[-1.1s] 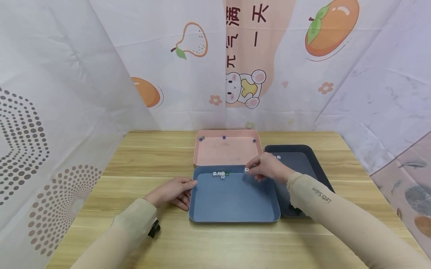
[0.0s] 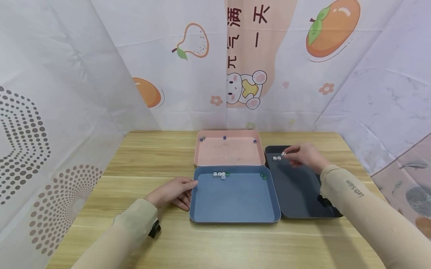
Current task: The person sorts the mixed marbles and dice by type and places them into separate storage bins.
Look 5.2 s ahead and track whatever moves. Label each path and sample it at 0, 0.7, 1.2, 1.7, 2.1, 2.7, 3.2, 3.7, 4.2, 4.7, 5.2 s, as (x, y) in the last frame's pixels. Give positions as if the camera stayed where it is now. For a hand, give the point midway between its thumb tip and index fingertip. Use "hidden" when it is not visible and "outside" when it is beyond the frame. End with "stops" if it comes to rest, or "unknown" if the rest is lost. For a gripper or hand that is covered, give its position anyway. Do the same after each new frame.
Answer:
right hand: (284, 156) (288, 157) (288, 157) (286, 160) (286, 160) (286, 161) (286, 162) (286, 162) (286, 158) (283, 150) (267, 152)

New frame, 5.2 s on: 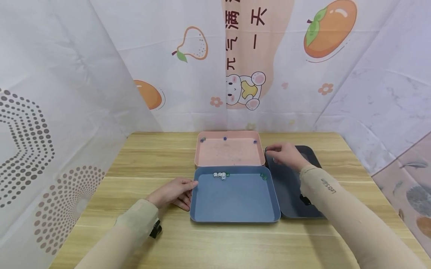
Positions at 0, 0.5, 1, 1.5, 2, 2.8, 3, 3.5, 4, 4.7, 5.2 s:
right hand: (266, 152) (252, 155) (240, 159) (234, 162) (229, 166) (224, 172) (223, 173) (223, 176) (224, 178) stops

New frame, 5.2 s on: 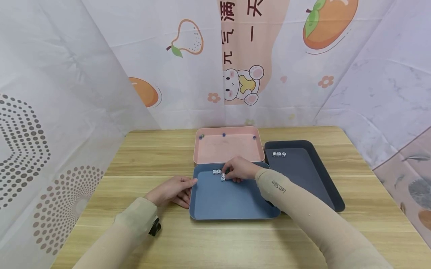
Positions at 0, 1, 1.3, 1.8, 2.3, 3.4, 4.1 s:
white die: (224, 176) (224, 179) (225, 179) (228, 171) (248, 158) (277, 156) (276, 160)
right hand: (222, 178) (222, 182) (223, 182) (228, 175) (248, 160) (277, 158) (276, 163)

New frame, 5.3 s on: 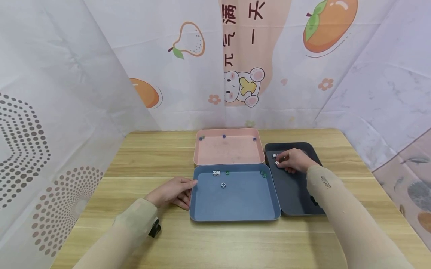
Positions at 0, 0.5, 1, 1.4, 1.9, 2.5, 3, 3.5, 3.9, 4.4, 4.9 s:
right hand: (277, 165) (277, 164) (276, 158) (271, 156) (253, 158) (231, 167) (222, 174) (222, 181) (222, 184) stops

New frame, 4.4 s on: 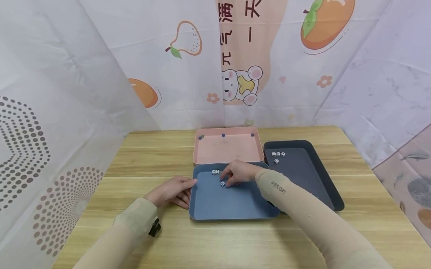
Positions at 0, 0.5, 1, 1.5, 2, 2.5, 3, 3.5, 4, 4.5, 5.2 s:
white die: (222, 183) (222, 183) (222, 183) (228, 176) (236, 168) (253, 158) (267, 156) (278, 157) (283, 159) (285, 160) (283, 164)
right hand: (221, 185) (222, 186) (221, 186) (227, 179) (236, 170) (254, 161) (269, 158) (279, 160) (285, 162) (287, 164) (285, 167)

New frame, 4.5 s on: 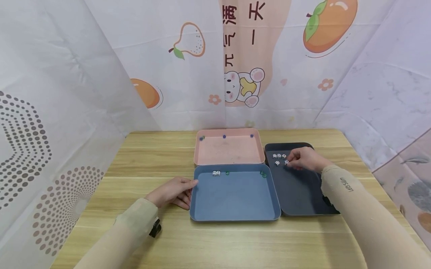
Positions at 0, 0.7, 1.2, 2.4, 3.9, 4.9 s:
left hand: (193, 191) (192, 191) (193, 191) (192, 191) (218, 166) (259, 171)
right hand: (288, 166) (286, 169) (287, 168) (280, 175) (273, 181) (272, 182)

